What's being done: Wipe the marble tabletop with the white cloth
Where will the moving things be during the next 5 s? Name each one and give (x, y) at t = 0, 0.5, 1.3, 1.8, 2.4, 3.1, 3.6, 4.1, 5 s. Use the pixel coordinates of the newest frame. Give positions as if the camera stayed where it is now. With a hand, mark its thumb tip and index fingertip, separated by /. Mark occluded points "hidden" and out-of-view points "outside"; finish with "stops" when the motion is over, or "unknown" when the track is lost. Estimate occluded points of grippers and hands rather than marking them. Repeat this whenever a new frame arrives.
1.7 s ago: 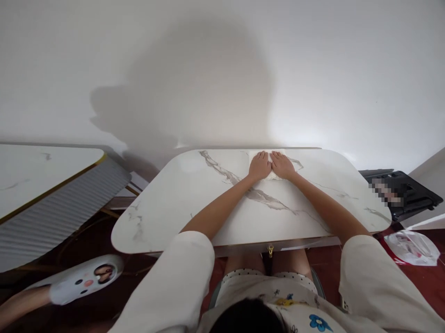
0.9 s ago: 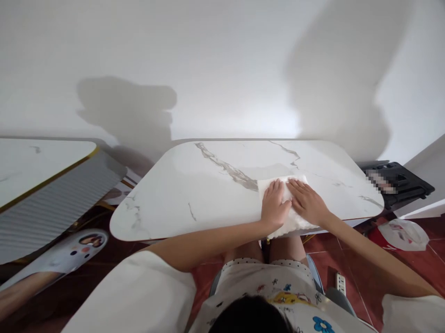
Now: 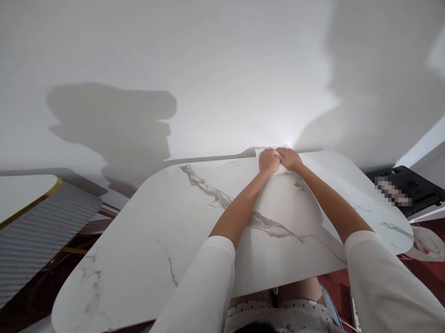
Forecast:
white cloth: (277, 161) (280, 169) (315, 237) (307, 178) (298, 158) (312, 186) (342, 240) (343, 197) (325, 156)
left hand: (274, 155)/(276, 155) (278, 165)/(280, 160) (317, 235)/(310, 208) (307, 173)/(309, 167) (296, 153)/(299, 150) (312, 183)/(310, 173) (346, 239)/(336, 213) (350, 194)/(342, 180) (332, 155)/(327, 147)
right hand: (278, 156)/(275, 151) (282, 165)/(280, 157) (322, 233)/(311, 211) (312, 173)/(305, 165) (301, 153)/(296, 148) (315, 182)/(310, 170) (350, 234)/(337, 212) (346, 190)/(338, 177) (329, 152)/(324, 147)

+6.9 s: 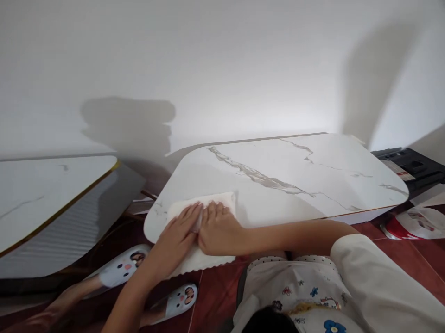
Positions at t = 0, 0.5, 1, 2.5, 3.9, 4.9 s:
white cloth: (200, 230) (173, 201) (198, 164) (206, 217) (239, 147) (248, 206)
left hand: (191, 229)/(204, 205) (170, 190)/(181, 180) (194, 155)/(201, 149) (200, 211)/(203, 193) (236, 142)/(239, 137) (244, 204)/(242, 186)
right hand: (195, 235)/(199, 210) (168, 198)/(175, 182) (193, 160)/(199, 155) (203, 220)/(205, 196) (240, 143)/(241, 137) (249, 204)/(247, 188)

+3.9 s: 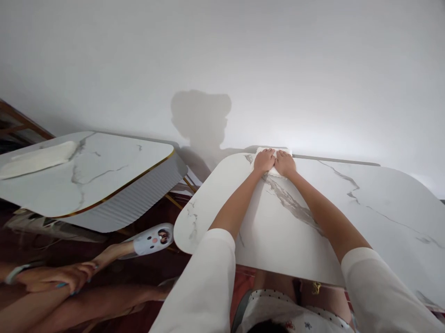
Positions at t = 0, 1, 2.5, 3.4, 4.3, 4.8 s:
white cloth: (274, 161) (273, 236) (304, 163) (318, 219) (339, 196) (328, 166)
left hand: (273, 156)/(276, 151) (269, 232)/(271, 209) (303, 159)/(305, 155) (315, 216)/(316, 199) (337, 192)/(339, 182) (329, 161)/(328, 157)
right hand: (276, 158)/(277, 152) (276, 236)/(277, 214) (307, 161)/(305, 154) (322, 218)/(319, 200) (344, 191)/(335, 180) (333, 162)/(329, 155)

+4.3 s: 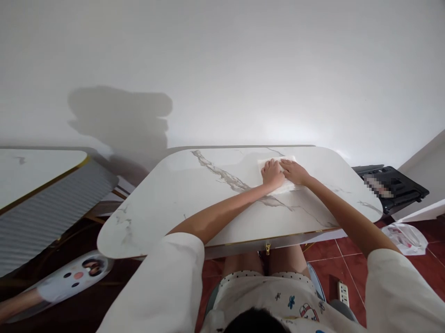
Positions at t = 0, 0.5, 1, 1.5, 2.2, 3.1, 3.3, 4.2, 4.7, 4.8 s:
white cloth: (282, 175) (274, 153) (286, 158) (288, 190) (314, 192) (299, 154) (305, 152) (338, 204) (354, 188) (351, 183)
left hand: (278, 171)/(280, 163) (273, 148)/(273, 144) (284, 154)/(283, 147) (285, 188)/(286, 175) (315, 187)/(313, 175) (299, 149)/(299, 145) (306, 150)/(305, 145) (340, 201)/(337, 187) (357, 184)/(353, 174) (353, 178)/(350, 170)
right hand: (284, 170)/(278, 162) (277, 149)/(274, 143) (288, 154)/(287, 148) (290, 189)/(288, 176) (320, 188)/(314, 176) (300, 151)/(300, 145) (307, 151)/(306, 145) (343, 201)/(336, 187) (359, 185)/(350, 176) (356, 179)/(348, 171)

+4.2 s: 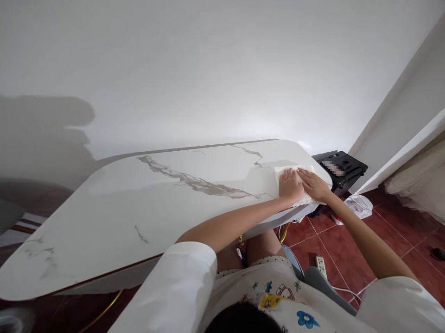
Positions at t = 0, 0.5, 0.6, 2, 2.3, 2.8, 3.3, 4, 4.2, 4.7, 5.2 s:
white cloth: (298, 185) (311, 170) (308, 166) (213, 156) (156, 162) (118, 171) (59, 233) (128, 209) (133, 191) (150, 163) (169, 166)
left hand: (298, 182)/(295, 171) (311, 166)/(308, 158) (308, 161)/(306, 155) (210, 150)/(212, 144) (149, 156)/(155, 150) (110, 165)/(119, 157) (43, 226)/(67, 203) (121, 203)/(127, 188) (130, 184)/(136, 173) (142, 156)/(150, 151) (163, 161)/(171, 153)
right hand: (301, 182)/(295, 172) (313, 167)/(307, 160) (311, 163)/(305, 157) (212, 152)/(214, 145) (151, 159)/(157, 151) (111, 168)/(124, 157) (41, 234)/(70, 205) (126, 206)/(128, 191) (131, 186)/(137, 178) (147, 157)/(152, 151) (166, 163)/(173, 153)

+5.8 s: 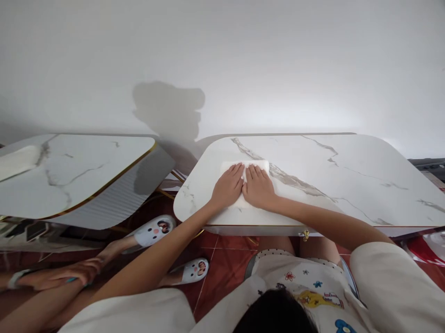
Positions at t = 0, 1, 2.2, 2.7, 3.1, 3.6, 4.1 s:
white cloth: (244, 182) (264, 155) (277, 164) (279, 199) (297, 182) (286, 148) (294, 138)
left hand: (242, 178)/(246, 165) (264, 151)/(264, 143) (276, 159)/(278, 150) (277, 194)/(277, 178) (296, 179)/(293, 165) (284, 144)/(285, 140) (293, 134)/(294, 132)
right hand: (244, 183)/(247, 168) (267, 153)/(264, 145) (279, 162)/(280, 151) (283, 198)/(281, 181) (301, 181)/(296, 167) (288, 145)/(286, 137) (296, 134)/(294, 129)

